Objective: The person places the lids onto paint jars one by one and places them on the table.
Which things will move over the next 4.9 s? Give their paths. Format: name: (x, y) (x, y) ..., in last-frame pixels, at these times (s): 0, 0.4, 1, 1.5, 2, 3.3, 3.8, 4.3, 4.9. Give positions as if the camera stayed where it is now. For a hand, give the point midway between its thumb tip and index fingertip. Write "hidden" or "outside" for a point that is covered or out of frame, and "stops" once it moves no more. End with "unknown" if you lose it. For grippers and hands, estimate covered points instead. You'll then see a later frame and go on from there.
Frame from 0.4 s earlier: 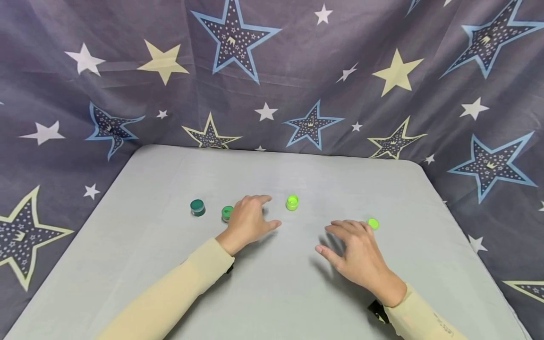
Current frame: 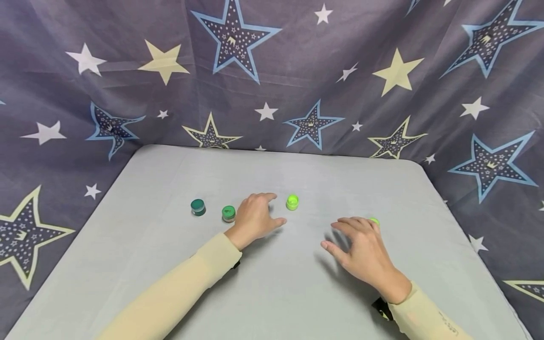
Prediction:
lime green paint jar: (292, 203) (292, 203) (292, 203) (292, 203) (292, 202) (285, 205) (283, 211) (278, 216) (275, 221)
left hand: (274, 207) (278, 205) (282, 201) (283, 200) (286, 206) (278, 208) (276, 213) (273, 219) (270, 224)
right hand: (320, 234) (325, 233) (327, 233) (328, 233) (328, 233) (331, 227) (337, 221) (343, 218) (358, 217)

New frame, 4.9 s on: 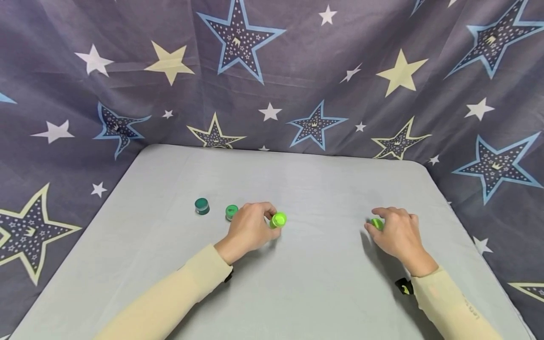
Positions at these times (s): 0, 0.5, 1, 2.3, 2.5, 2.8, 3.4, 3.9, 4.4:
lime green paint jar: (278, 220) (276, 225) (272, 228) (276, 238) (276, 238) (277, 239) (278, 240) stops
lime green lid: (377, 224) (376, 223) (376, 223) (361, 222) (356, 222) (347, 223) (330, 228) (320, 232) (312, 236)
left hand: (273, 223) (270, 227) (268, 230) (270, 241) (270, 241) (271, 241) (274, 243) stops
right hand: (361, 217) (365, 219) (366, 221) (352, 221) (346, 221) (336, 223) (320, 229) (311, 233) (302, 236)

